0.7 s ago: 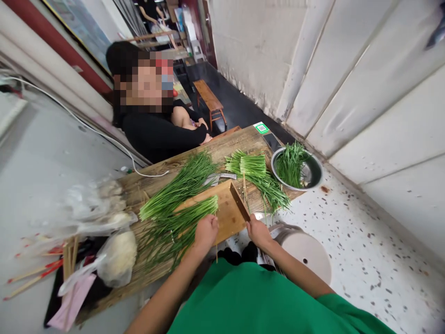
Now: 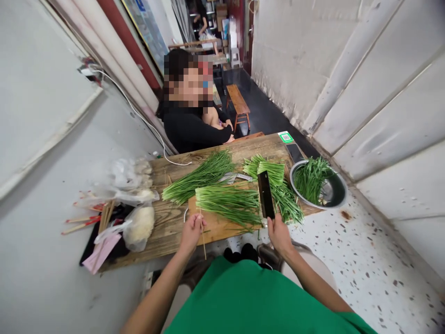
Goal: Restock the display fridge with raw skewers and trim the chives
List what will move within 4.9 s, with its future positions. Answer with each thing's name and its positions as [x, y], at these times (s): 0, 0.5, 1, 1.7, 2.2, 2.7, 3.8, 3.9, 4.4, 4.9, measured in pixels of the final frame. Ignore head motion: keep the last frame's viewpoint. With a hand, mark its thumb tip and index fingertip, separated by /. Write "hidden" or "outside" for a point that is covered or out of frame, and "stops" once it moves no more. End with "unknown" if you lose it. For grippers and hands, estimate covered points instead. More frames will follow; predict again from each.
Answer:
cleaver: [265, 196] [245, 200] [251, 202] [213, 206] [212, 207] [211, 208] [212, 198] [212, 199] [226, 209] [219, 218]
skewer of chives: [217, 199] [207, 205] [212, 203] [203, 210] [203, 208] [202, 209] [200, 208] [198, 211] [198, 213] hidden
left hand: [201, 216]/[204, 222] [207, 227]/[198, 218] [227, 209]/[216, 189] [205, 222]/[198, 206] [212, 215]/[209, 199] [212, 215]/[210, 200] [211, 217]/[206, 198] [199, 221]/[193, 213] [186, 235]/[189, 237] unknown
right hand: [269, 219]/[270, 221] [250, 223]/[252, 225] [254, 226]/[256, 228] [217, 225]/[219, 225] [215, 227]/[217, 226] [214, 228]/[217, 227] [216, 216]/[218, 215] [217, 217]/[219, 217] [234, 232]/[236, 233] [229, 234]/[229, 234]

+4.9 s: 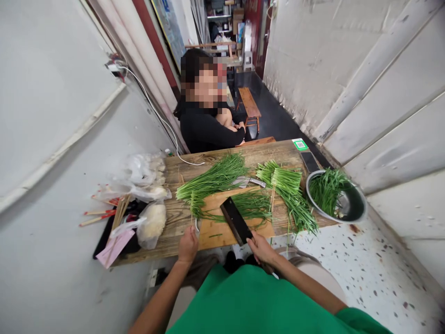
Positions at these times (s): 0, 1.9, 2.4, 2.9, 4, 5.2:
cleaver: [236, 222] [347, 242] [338, 238] hidden [305, 231] [290, 232]
right hand: [247, 239]/[246, 239] [348, 267]/[343, 273] [339, 263]/[335, 269] unknown

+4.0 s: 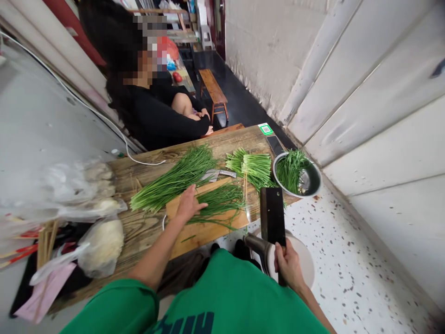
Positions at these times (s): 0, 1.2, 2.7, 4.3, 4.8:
cleaver: [273, 219] [259, 223] [266, 225] [342, 255] [325, 249]
bunch of chive leaf tips: [221, 199] [224, 199] [228, 199] hidden [289, 169]
left hand: [207, 209]/[199, 190] [214, 218]/[217, 207] [220, 220]/[222, 196] unknown
right hand: [276, 244]/[277, 249] [265, 247]/[267, 251] [271, 250]/[273, 254] [348, 283]/[338, 278] [333, 274]/[328, 269]

